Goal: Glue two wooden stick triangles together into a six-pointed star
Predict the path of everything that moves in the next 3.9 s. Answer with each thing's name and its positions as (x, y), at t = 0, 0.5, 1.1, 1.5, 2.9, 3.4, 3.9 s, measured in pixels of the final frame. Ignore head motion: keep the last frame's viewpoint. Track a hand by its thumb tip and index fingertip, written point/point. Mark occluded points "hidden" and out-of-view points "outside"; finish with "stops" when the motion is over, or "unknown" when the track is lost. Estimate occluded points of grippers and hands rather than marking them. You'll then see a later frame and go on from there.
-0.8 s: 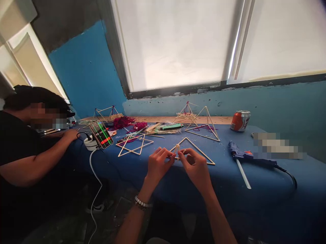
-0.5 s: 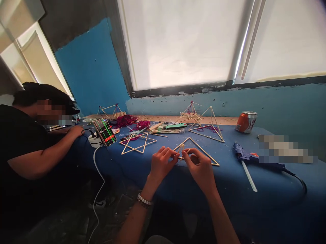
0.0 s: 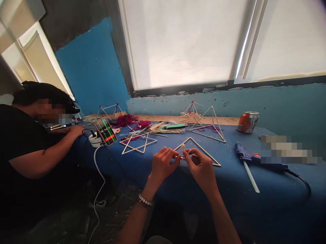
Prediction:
small V-shaped wooden stick piece: (182, 148) (185, 147) (188, 138) (190, 141) (191, 140) (188, 135) (186, 144)
left hand: (179, 154)/(177, 158) (181, 152)/(182, 153) (189, 141)/(188, 143) (192, 145)/(190, 144) (190, 141)/(189, 141) (186, 135)/(185, 136) (187, 140)/(188, 143)
right hand: (183, 153)/(184, 157) (184, 152)/(185, 156) (196, 141)/(197, 145) (193, 144)/(195, 147) (192, 140)/(193, 145) (200, 131)/(196, 136) (197, 143)/(193, 142)

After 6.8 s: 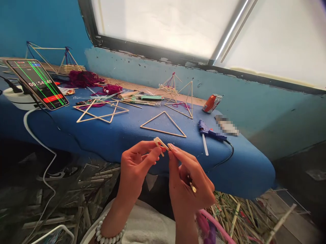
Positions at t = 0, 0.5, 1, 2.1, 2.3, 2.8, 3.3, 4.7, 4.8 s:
small V-shaped wooden stick piece: (159, 144) (159, 145) (158, 143) (156, 141) (157, 142) (160, 144) (150, 141) (146, 144) (146, 145)
short wooden stick: (192, 186) (189, 186) (185, 177) (188, 168) (182, 167) (182, 165) (183, 159) (160, 134) (157, 135)
tiny wooden stick offcut: (170, 146) (165, 150) (162, 147) hidden hidden hidden (160, 146) (136, 116) (136, 116)
left hand: (161, 148)/(162, 146) (159, 149)/(160, 148) (157, 146)/(160, 147) (156, 139)/(156, 142) (157, 141)/(159, 143) (162, 145)/(162, 150) (150, 138)/(147, 142) (140, 139)/(147, 143) (140, 141)/(146, 147)
right hand: (174, 156)/(173, 153) (168, 156)/(166, 153) (166, 151)/(163, 151) (176, 150)/(166, 150) (162, 152)/(158, 149) (163, 151)/(163, 152) (163, 148)/(163, 152) (162, 140)/(154, 128) (160, 142)/(158, 132)

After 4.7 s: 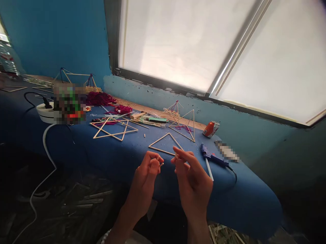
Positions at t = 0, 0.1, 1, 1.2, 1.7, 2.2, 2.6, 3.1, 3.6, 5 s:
blue hot glue gun: (210, 157) (210, 157) (210, 157) (210, 157) (210, 157) (208, 153) (207, 153) (218, 153) (253, 156) (239, 164)
small V-shaped wooden stick piece: (160, 163) (161, 165) (168, 173) (171, 172) (164, 165) hidden hidden hidden hidden (202, 160)
short wooden stick: (176, 156) (174, 156) (175, 173) (175, 172) (179, 163) (162, 131) (171, 136) (191, 144) (209, 156) (210, 151)
left hand: (156, 158)/(160, 163) (157, 160)/(160, 166) (163, 175)/(171, 174) (166, 174)/(172, 175) (167, 166)/(167, 171) (154, 135)/(152, 138) (168, 137)/(164, 140) (187, 143)/(183, 146) (207, 154)/(202, 155) (204, 155)/(203, 158)
right hand: (177, 161)/(172, 150) (176, 163)/(176, 154) (176, 179)/(171, 179) (179, 176)/(173, 174) (211, 156)/(201, 149) (217, 157)/(211, 152) (212, 156)/(208, 152) (224, 157)/(218, 151) (257, 165)/(243, 160) (236, 167)/(233, 172)

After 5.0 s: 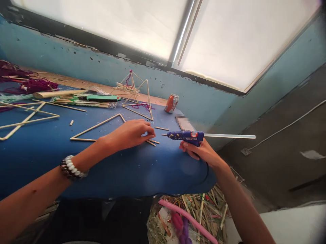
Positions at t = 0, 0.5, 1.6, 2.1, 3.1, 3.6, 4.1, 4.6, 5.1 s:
left hand: (154, 136)/(154, 139) (153, 145)/(151, 145) (153, 139)/(153, 141) stops
right hand: (182, 142)/(182, 148) (181, 146)/(184, 154) (178, 141)/(181, 149) (179, 140)/(184, 151) (179, 140)/(189, 150) (179, 141)/(191, 152) (178, 142)/(191, 156) stops

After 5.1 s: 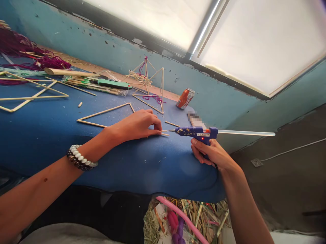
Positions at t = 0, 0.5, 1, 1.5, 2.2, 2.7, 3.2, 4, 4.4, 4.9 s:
blue hot glue gun: (200, 133) (199, 132) (196, 142) (183, 141) (187, 144) stops
small V-shaped wooden stick piece: (164, 133) (164, 133) (164, 131) (163, 125) (163, 118) (176, 128) (194, 199) (183, 227) (173, 223) (168, 216)
short wooden stick: (172, 124) (172, 124) (172, 124) (172, 124) (183, 122) (253, 233) (245, 231) outside outside outside
left hand: (160, 133)/(160, 134) (160, 133)/(159, 134) (160, 133)/(159, 133) (159, 127)/(158, 127) (160, 118)/(156, 119) (169, 128)/(166, 132) (181, 207)/(182, 213) (169, 228)/outside (157, 219)/(171, 228) (151, 216)/(160, 227)
right hand: (189, 140)/(201, 160) (191, 138)/(196, 154) (193, 149)/(191, 140) (199, 148)/(191, 142) (189, 123)/(189, 125) outside outside outside outside outside

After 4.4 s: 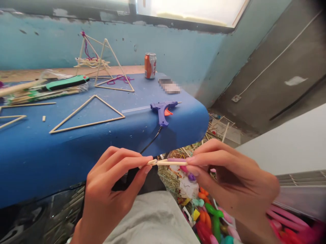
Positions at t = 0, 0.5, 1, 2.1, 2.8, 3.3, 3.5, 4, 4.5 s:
small V-shaped wooden stick piece: (155, 162) (149, 160) (146, 160) (143, 165) (143, 165) (141, 163) (140, 164) (135, 161) (30, 146)
short wooden stick: (173, 163) (161, 165) (161, 160) (156, 165) (156, 165) (155, 162) (157, 161) (148, 158) (22, 140)
left hand: (145, 166)/(152, 165) (139, 166)/(142, 167) (137, 168)/(140, 167) (134, 170)/(140, 166) (133, 170)/(141, 168) (131, 168)/(137, 163) (130, 168)/(137, 165) (125, 165)/(131, 163) (17, 158)/(22, 150)
right hand: (189, 168)/(189, 165) (179, 168)/(174, 168) (179, 163)/(175, 165) (179, 162)/(175, 166) (177, 161)/(173, 166) (176, 161)/(170, 160) (174, 162)/(167, 158) (169, 157)/(160, 151) (59, 128)/(55, 135)

